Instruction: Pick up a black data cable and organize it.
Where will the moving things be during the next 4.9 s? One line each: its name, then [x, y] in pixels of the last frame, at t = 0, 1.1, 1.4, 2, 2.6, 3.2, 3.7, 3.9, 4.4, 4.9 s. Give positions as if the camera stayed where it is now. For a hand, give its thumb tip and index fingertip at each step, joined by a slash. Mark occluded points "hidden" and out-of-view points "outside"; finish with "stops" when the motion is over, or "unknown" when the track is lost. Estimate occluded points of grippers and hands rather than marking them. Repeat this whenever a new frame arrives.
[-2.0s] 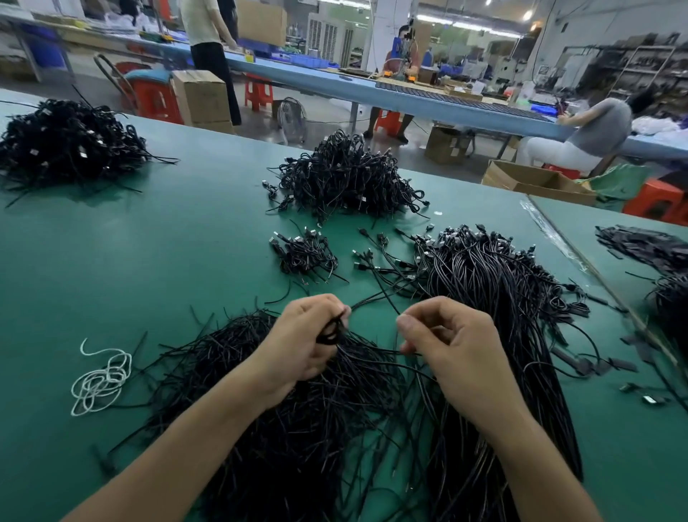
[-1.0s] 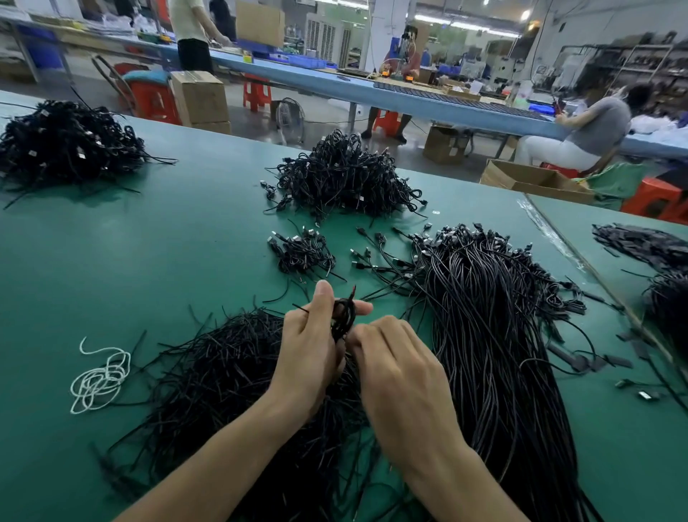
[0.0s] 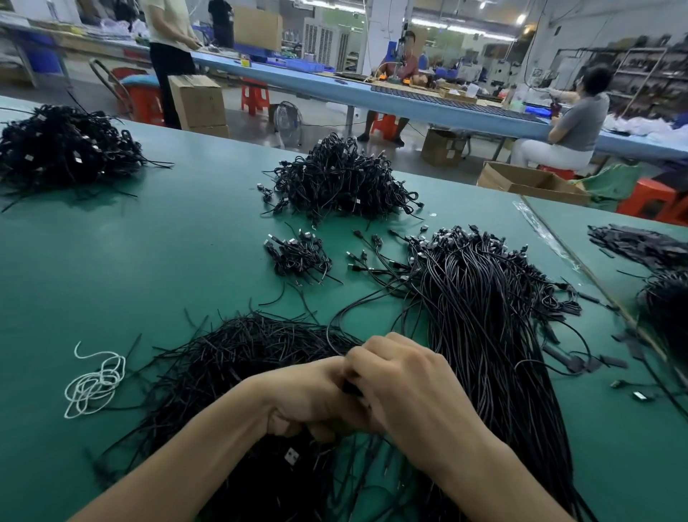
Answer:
black data cable: [350, 387] [374, 320] [355, 336] [365, 334] [381, 334] [378, 317] [353, 331] [349, 339] [350, 335] [307, 239]
left hand: [374, 428]/[368, 421] [377, 331]/[371, 319] [333, 294]/[357, 296] [362, 331]/[355, 320] [387, 348]/[359, 343] [360, 318]/[383, 348] [369, 308]/[381, 356] [357, 330]/[370, 347] [350, 356]/[358, 317] [304, 255]/[296, 233]
right hand: [356, 389]/[348, 380] [381, 324]/[404, 324] [366, 350]/[401, 352] [374, 341]/[409, 344] [383, 330]/[409, 351] [383, 321]/[384, 352] [376, 340]/[369, 353] [374, 342]/[372, 354] [358, 341]/[379, 344] [396, 355]/[394, 336]

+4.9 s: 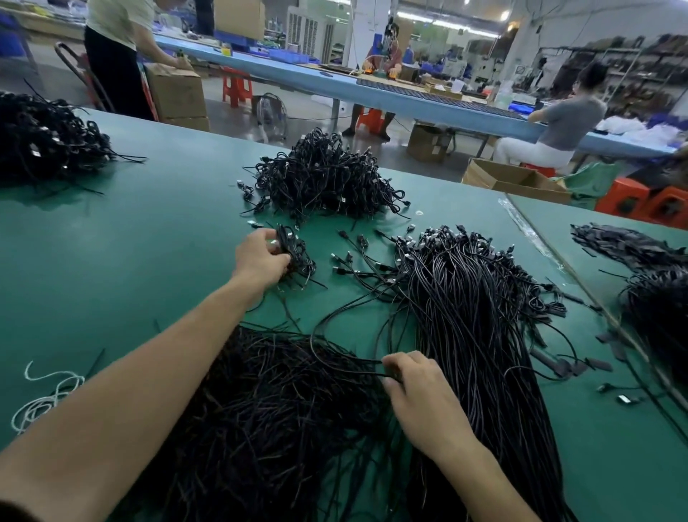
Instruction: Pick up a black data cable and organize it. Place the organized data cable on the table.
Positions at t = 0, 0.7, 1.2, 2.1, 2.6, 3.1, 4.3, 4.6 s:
black data cable: [371, 373] [390, 306] [356, 321] [347, 354] [353, 379] [333, 351] [341, 390] [328, 397]
left hand: [285, 260]/[277, 236] [353, 352]/[348, 354] [324, 311]/[299, 340] [353, 304]/[353, 368] [369, 333]/[356, 409] [329, 298]/[349, 309] [369, 351]/[323, 401] [365, 347]/[322, 396]
right hand: [383, 368]/[381, 347] [441, 312]/[421, 323] [393, 378]/[406, 324] [347, 348]/[347, 377] [373, 334]/[379, 339] [352, 365]/[348, 379] [366, 384]/[377, 380] [352, 385]/[368, 380]

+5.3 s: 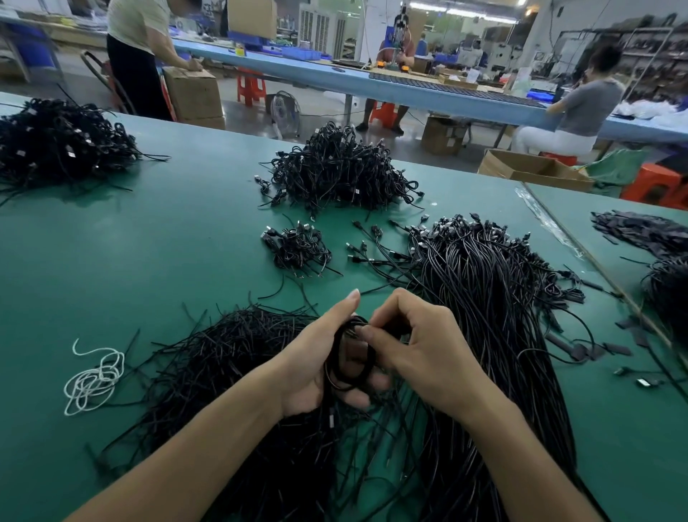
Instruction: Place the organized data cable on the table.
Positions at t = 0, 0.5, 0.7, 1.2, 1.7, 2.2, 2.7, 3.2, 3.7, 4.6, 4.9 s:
black data cable: [349, 355] [308, 337] [303, 339] [320, 324] [339, 324] [342, 323] [339, 373] [346, 390] [332, 417] [375, 322] [376, 341]
black twist tie: hidden hidden hidden [368, 320] [323, 309] [312, 307] hidden hidden hidden hidden hidden
left hand: [363, 291]/[395, 345] [315, 293]/[312, 339] [301, 286]/[303, 333] [314, 285]/[330, 344] [328, 286]/[375, 303] [331, 288]/[369, 325] [359, 350]/[349, 373] [368, 414]/[363, 402] [377, 395]/[375, 391] [363, 326]/[381, 289] [369, 303]/[381, 316]
right hand: [361, 328]/[376, 332] [367, 383]/[381, 376] [373, 378]/[379, 382] [383, 328]/[379, 333] [351, 335]/[340, 328] [358, 359]/[349, 351] [346, 358]/[349, 361] [350, 380]/[349, 381] [363, 372]/[359, 369] [384, 334]/[406, 339] [378, 339]/[407, 341]

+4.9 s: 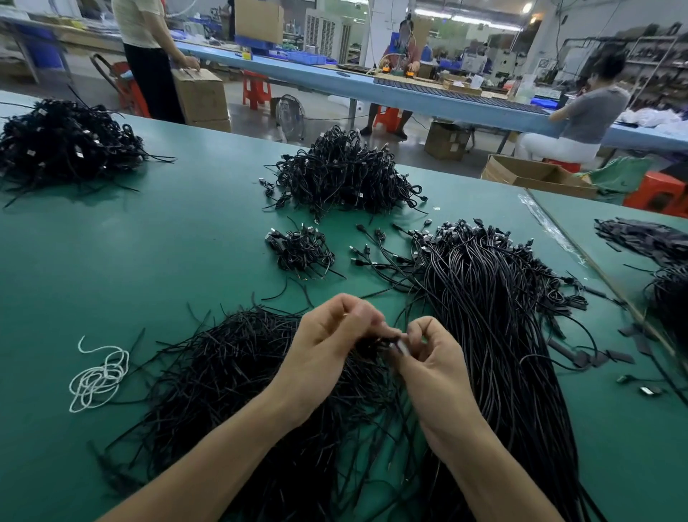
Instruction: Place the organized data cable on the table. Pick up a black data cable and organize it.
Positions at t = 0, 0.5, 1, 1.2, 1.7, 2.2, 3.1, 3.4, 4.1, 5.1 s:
black data cable: [378, 344] [380, 326] [366, 344] [366, 360] [383, 323] [363, 345] [323, 244] hidden hidden hidden
black data cable: hidden hidden hidden hidden hidden hidden [379, 344] [381, 308] [387, 260] [351, 342]
left hand: [372, 307]/[384, 320] [392, 336]/[365, 315] [337, 288]/[368, 302] [387, 339]/[367, 317] [380, 337]/[377, 345] [373, 320]/[363, 326] [319, 258]/[322, 225] [332, 311]/[375, 303] [364, 302]/[330, 312] [332, 268]/[359, 276]
right hand: [381, 343]/[409, 345] [392, 324]/[420, 334] [374, 339]/[410, 344] [387, 328]/[413, 343] [385, 318]/[398, 335] [367, 332]/[386, 340] [382, 338]/[385, 332] [391, 315]/[389, 324] [405, 319]/[395, 331] [359, 355]/[356, 371]

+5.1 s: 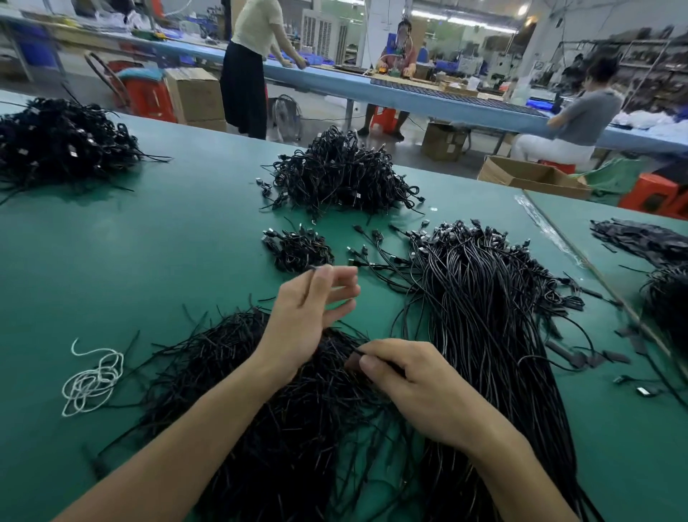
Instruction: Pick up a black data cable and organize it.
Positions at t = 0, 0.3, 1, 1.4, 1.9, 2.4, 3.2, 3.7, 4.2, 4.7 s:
black data cable: [349, 344] [382, 340] [349, 319] [354, 311] [339, 307] [375, 336] [356, 333] [357, 369] [357, 361] [306, 330]
left hand: [330, 269]/[357, 278] [381, 315]/[374, 377] [353, 253]/[379, 294] [363, 262]/[364, 328] [333, 243]/[368, 267] [387, 289]/[374, 352] [369, 309]/[373, 346] [384, 318]/[349, 367] [375, 305]/[400, 366] [297, 276]/[311, 322]
right hand: [357, 357]/[354, 374] [379, 335]/[384, 338] [381, 316]/[383, 349] [424, 272]/[410, 301] [368, 335]/[369, 373] [367, 336]/[368, 346] [360, 360]/[367, 375] [374, 343]/[385, 351] [367, 315]/[372, 319] [342, 369]/[352, 367]

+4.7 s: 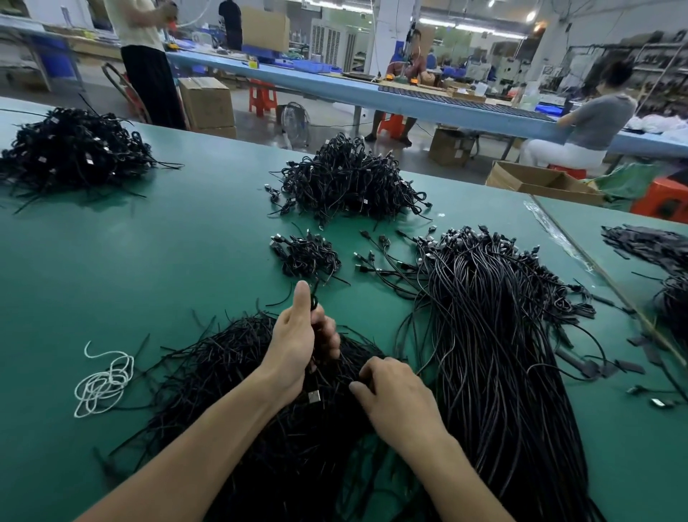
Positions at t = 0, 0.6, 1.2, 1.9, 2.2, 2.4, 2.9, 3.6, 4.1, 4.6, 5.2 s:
black data cable: [314, 334] [316, 320] [326, 321] [346, 352] [344, 355] [350, 352] [351, 346] [328, 417] [348, 345] [350, 339] [351, 391]
black twist tie: hidden hidden [367, 377] [370, 326] [369, 309] [349, 322] [333, 323] hidden hidden hidden hidden
left hand: [305, 280]/[318, 325] [301, 283]/[332, 331] [318, 288]/[346, 341] [350, 333]/[375, 313] [354, 332]/[348, 347] [354, 311]/[391, 316] [349, 305]/[386, 294] [366, 344]/[367, 377] [341, 302]/[374, 340] [341, 296]/[358, 346] [368, 348]/[359, 382]
right hand: [349, 374]/[359, 371] [364, 370]/[363, 372] [359, 385]/[358, 381] [372, 324]/[364, 322] [384, 314]/[382, 305] [361, 331]/[356, 316] [366, 338]/[367, 339] [357, 365]/[354, 377] [344, 382]/[355, 364] [354, 353]/[347, 345] [363, 372]/[362, 371]

